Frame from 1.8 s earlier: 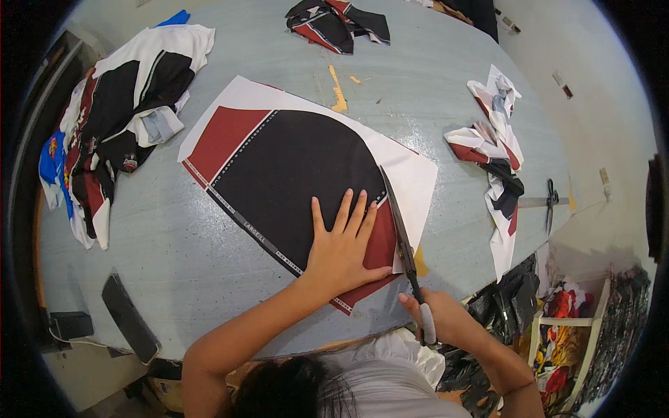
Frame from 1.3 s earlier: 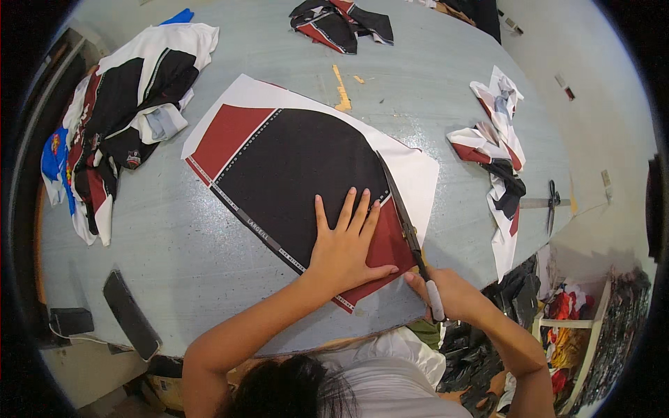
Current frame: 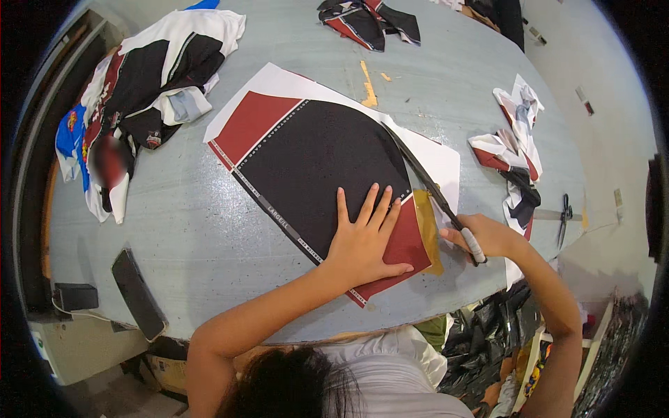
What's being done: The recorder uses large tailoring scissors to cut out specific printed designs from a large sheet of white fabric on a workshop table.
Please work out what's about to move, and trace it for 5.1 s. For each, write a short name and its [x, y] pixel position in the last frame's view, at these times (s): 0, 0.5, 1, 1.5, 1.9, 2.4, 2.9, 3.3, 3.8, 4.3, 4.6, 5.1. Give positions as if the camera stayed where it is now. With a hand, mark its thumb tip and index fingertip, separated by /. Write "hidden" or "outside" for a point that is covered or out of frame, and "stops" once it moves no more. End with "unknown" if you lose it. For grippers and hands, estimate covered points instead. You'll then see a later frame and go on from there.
large tailoring scissors with wrapped handle: [439, 199] [440, 184] [437, 172] [429, 158] [456, 218] [431, 220] [420, 214] [417, 197] [414, 191] [409, 183] [405, 177] [392, 170]
black and red printed fabric panel: [324, 183] [325, 180] [323, 180] [321, 185] [307, 207] [307, 207] [305, 210] stops
left hand: [410, 269]/[396, 201] [410, 269]/[396, 202] [410, 269]/[396, 203] [409, 272]/[396, 203] [361, 291]/[363, 244] [368, 198]/[330, 145] [371, 197]/[328, 145] [372, 200]/[326, 147] [372, 204]/[326, 149] unknown
right hand: [442, 230]/[465, 243] [449, 220]/[470, 221] [449, 205]/[470, 208] [446, 188]/[465, 189] [480, 257]/[485, 258] [442, 254]/[457, 262] [428, 248]/[444, 253] [428, 230]/[451, 236] [430, 224]/[452, 229] [422, 216]/[447, 217] [421, 209]/[443, 214] [403, 200]/[432, 208]

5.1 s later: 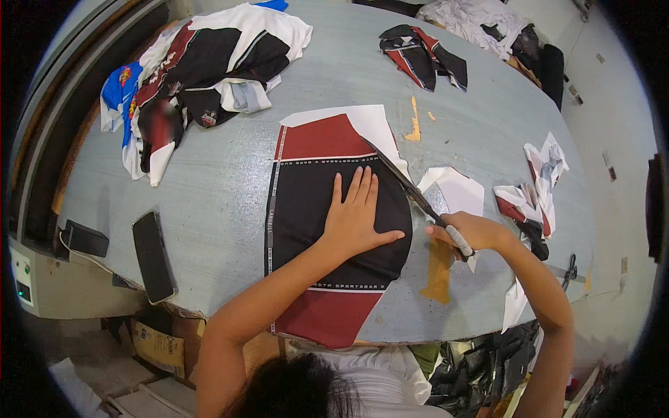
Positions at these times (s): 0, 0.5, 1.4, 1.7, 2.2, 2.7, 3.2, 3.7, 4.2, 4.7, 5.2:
large tailoring scissors with wrapped handle: [422, 202] [411, 193] [403, 183] [394, 171] [392, 171] [391, 166] [447, 246] [479, 326] [463, 357] [491, 354] [464, 333]
black and red printed fabric panel: [338, 224] [338, 224] [340, 226] [341, 227] [343, 227] [345, 228] [336, 232] [374, 232] [358, 204] stops
wide white fabric offcut: [460, 193] [460, 193] [460, 193] [460, 193] [460, 193] [460, 193] [476, 241] [495, 298] [494, 303] [485, 332] hidden
narrow white fabric strip: hidden hidden hidden hidden hidden hidden [341, 127] [478, 205] [478, 232] stops
left hand: [401, 235]/[372, 176] [402, 237]/[374, 176] [378, 227]/[355, 162] unknown
right hand: [427, 230]/[450, 243] [414, 219]/[439, 237] [402, 205]/[436, 230] [391, 191]/[427, 225] [390, 190]/[421, 220] [390, 186]/[425, 218] [442, 252]/[427, 274] [448, 344]/[433, 353] [423, 365]/[415, 364] [442, 373]/[435, 374] [463, 370]/[448, 372]

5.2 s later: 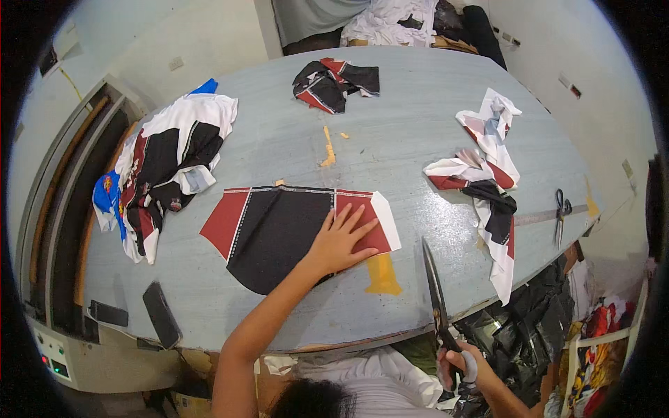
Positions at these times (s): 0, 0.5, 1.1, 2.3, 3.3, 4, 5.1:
large tailoring scissors with wrapped handle: [440, 317] [434, 314] [436, 307] [427, 284] [421, 266] [412, 254] [409, 259]
black and red printed fabric panel: [287, 236] [294, 244] [292, 245] [294, 248] [298, 250] [304, 254] [337, 278]
left hand: [374, 250]/[374, 219] [391, 258]/[388, 221] [396, 264]/[379, 219] [398, 265]/[376, 216] [390, 246]/[374, 202] [389, 252]/[372, 206] [406, 240]/[381, 222]
right hand: [448, 354]/[441, 359] [439, 354]/[445, 363] [437, 350]/[449, 354] [425, 326]/[449, 336] [418, 301]/[447, 317] [411, 289]/[434, 305] [401, 288]/[424, 314]

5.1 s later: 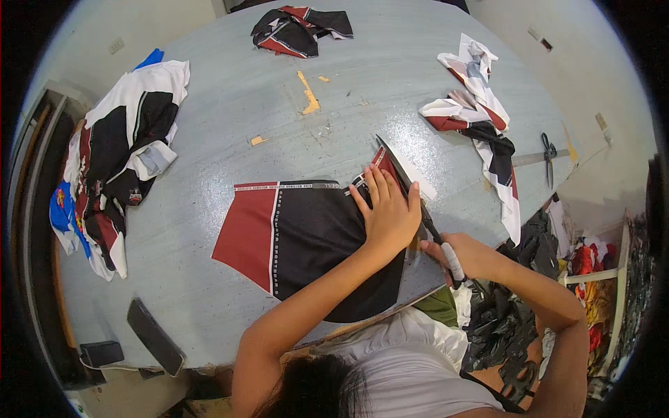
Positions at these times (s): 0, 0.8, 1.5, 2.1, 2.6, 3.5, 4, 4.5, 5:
large tailoring scissors with wrapped handle: [423, 209] [460, 285] [503, 259] [538, 232] [487, 163] [581, 118] [525, 51] [493, 148] [530, 166]
black and red printed fabric panel: [332, 240] [333, 244] [321, 13] [343, 31] stops
large white printed fabric sheet: [482, 127] [482, 127] [482, 127] [466, 139] [383, 152] [503, 213] [451, 193] [336, 227] [330, 240]
left hand: [415, 189]/[380, 171] [378, 251]/[333, 200] [363, 30]/[354, 13] [415, 233]/[414, 228] [272, 169]/[250, 158] [512, 214]/[514, 193] [316, 185]/[314, 143] [256, 214]/[244, 188] [227, 218]/[219, 210]
right hand: [423, 242]/[445, 266] [433, 312]/[418, 325] [467, 284]/[455, 293] [520, 256]/[519, 263] [470, 190]/[475, 184] [568, 189]/[577, 182] [529, 106]/[531, 107] [492, 162]/[501, 159] [522, 180]/[531, 181]

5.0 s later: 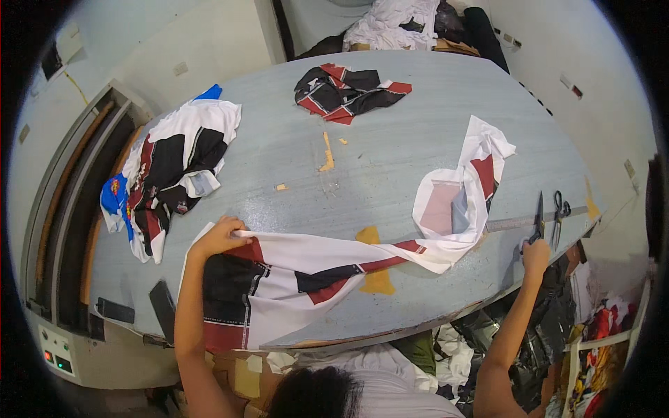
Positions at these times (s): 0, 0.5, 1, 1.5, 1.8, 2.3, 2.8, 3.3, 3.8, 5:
large tailoring scissors with wrapped handle: [538, 227] [536, 215] [536, 215] [536, 215] [536, 215] [536, 215] [537, 229] [496, 273] [461, 368] [416, 335]
large white printed fabric sheet: [329, 277] [345, 296] [347, 259] [384, 227] [364, 209] [347, 205] [374, 203] [382, 204] [382, 206] [371, 209]
left hand: [250, 242]/[246, 235] [193, 264]/[176, 259] [236, 241]/[238, 239] [264, 199]/[265, 204] [257, 205]/[252, 207] [312, 265]/[316, 245] [429, 208]/[430, 183] [394, 286]/[401, 254] [394, 316]/[392, 262] [400, 317]/[384, 261]
right hand: [526, 241]/[536, 242] [522, 236]/[520, 236] [483, 227]/[490, 211] [518, 111]/[523, 103] [448, 147]/[462, 136] [517, 207]/[524, 194] [529, 254]/[539, 254] [516, 314]/[497, 326] outside/[481, 414] [422, 392]/[436, 394]

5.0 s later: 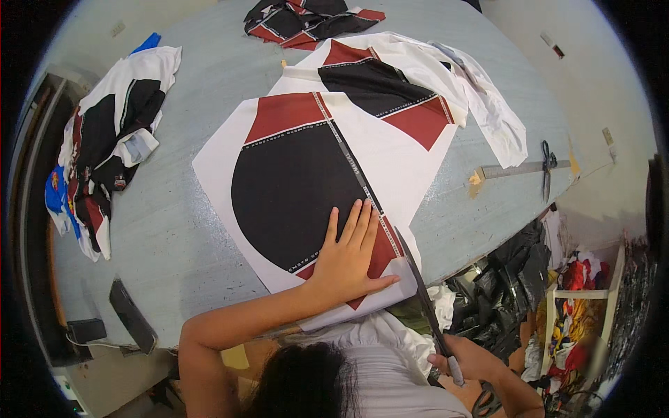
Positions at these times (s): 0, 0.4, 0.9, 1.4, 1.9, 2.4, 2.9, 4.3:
large tailoring scissors with wrapped handle: [429, 308] [425, 306] [414, 288] [413, 280] [399, 264] [390, 250] [369, 239] [344, 195]
right hand: [428, 359]/[439, 356] [423, 350]/[440, 353] [420, 342]/[439, 339] [425, 337]/[440, 338] [415, 318]/[432, 322] [411, 302]/[430, 306] [402, 289]/[425, 301] [377, 222]/[407, 257]

